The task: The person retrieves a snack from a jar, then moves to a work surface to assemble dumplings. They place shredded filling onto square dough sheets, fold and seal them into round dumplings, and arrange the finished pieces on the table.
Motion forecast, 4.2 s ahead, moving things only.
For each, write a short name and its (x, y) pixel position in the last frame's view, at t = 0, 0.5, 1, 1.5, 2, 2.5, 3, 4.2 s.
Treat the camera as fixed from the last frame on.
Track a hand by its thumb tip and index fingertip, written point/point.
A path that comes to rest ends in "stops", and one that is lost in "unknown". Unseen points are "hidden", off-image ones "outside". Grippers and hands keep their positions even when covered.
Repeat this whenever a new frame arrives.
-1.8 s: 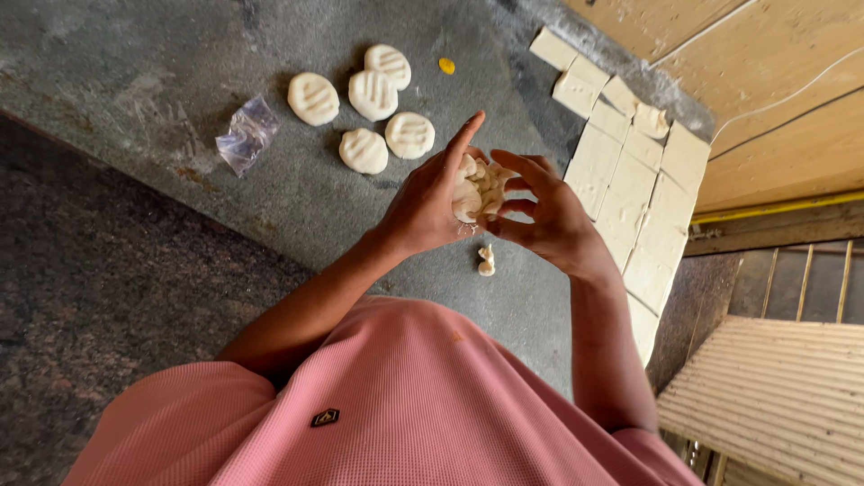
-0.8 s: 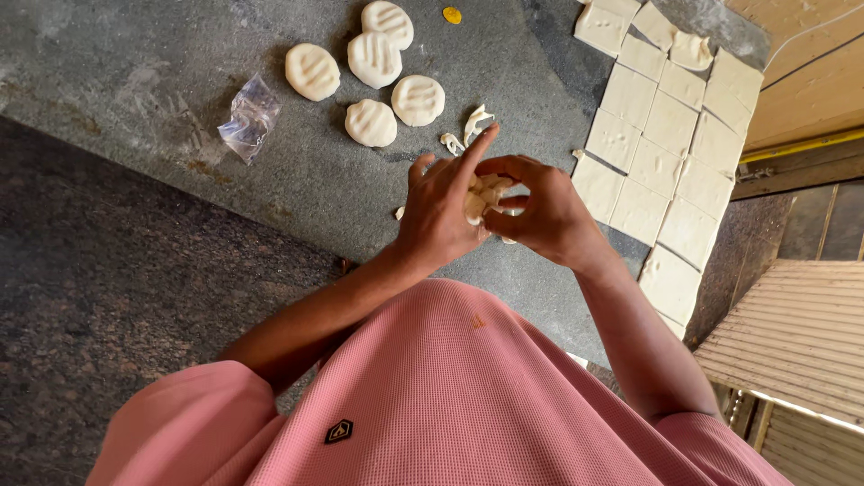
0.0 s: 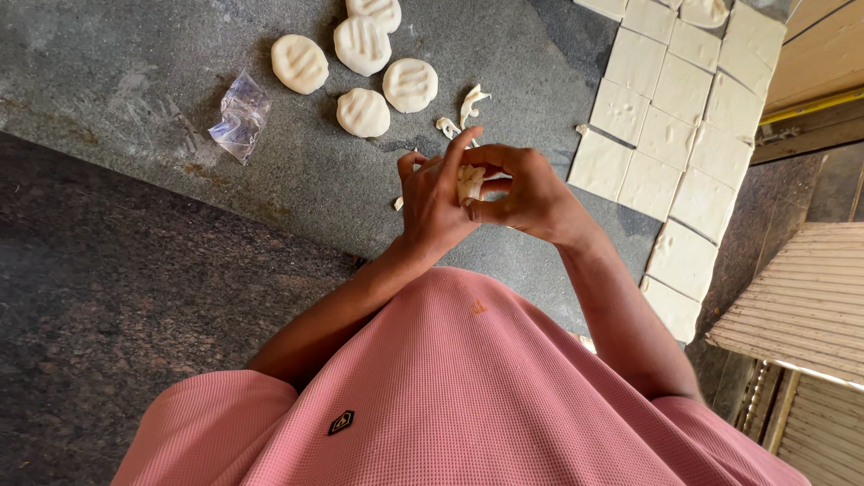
round dough dumpling: (467, 185) (458, 181) (457, 192) (555, 285) (414, 192) (445, 181) (488, 164) (469, 216)
clump of shredded filling: (471, 180) (463, 175) (460, 188) (432, 163) (455, 158) stops
left hand: (499, 188)/(477, 126) (490, 190)/(425, 103) (462, 201)/(429, 119) (434, 159)/(431, 128) (376, 144)/(415, 143) (421, 73)/(455, 36) (441, 92)/(480, 73) (477, 212)/(462, 184)
right hand: (469, 213)/(459, 161) (458, 210)/(448, 168) (447, 209)/(442, 188) (544, 229)/(540, 207) (480, 164)/(480, 156) (468, 132)/(462, 121) (465, 168)/(468, 153) (539, 176)/(554, 202)

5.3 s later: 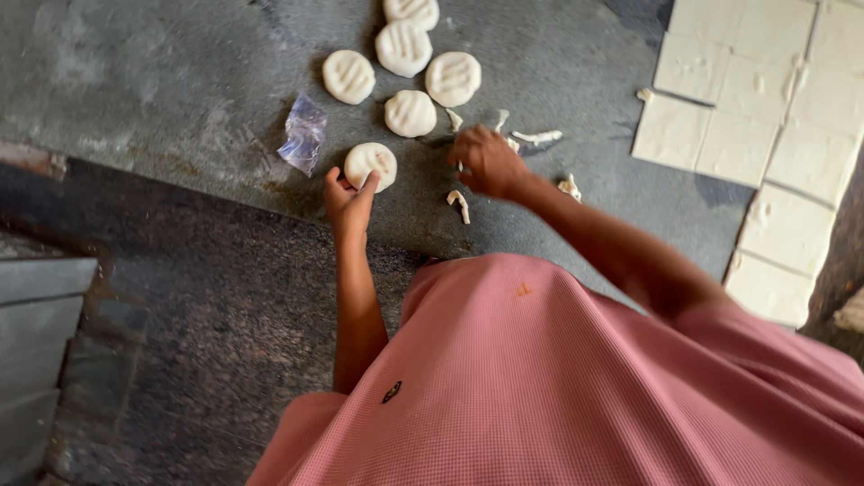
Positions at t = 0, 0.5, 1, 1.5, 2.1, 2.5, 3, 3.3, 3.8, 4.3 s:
round dough dumpling: (370, 166) (408, 162) (397, 175) (418, 183) (420, 180) (441, 194) (454, 182) (465, 183) (434, 176) (429, 173)
clump of shredded filling: (506, 143) (517, 156) (525, 151) stops
small strip of filling: (459, 204) (459, 204) (464, 200) (469, 196) (462, 204) (454, 177) (484, 176) (484, 199) hidden hidden
left hand: (376, 174)/(341, 166) (393, 161)/(386, 147) (370, 158)/(388, 152) (392, 164)/(409, 160) (387, 156)/(410, 155) (413, 176)/(439, 169) (454, 163)/(454, 157) (464, 155)/(451, 158) (365, 166)/(366, 167) (429, 177)/(405, 157)
right hand: (463, 173)/(457, 158) (501, 169)/(496, 149) (449, 156)/(442, 129) (490, 199)/(476, 187) (468, 198)/(463, 197) (456, 183)/(447, 172) (489, 167)/(491, 158) (501, 144)/(501, 143) (406, 119)/(429, 142) (494, 134)/(490, 142)

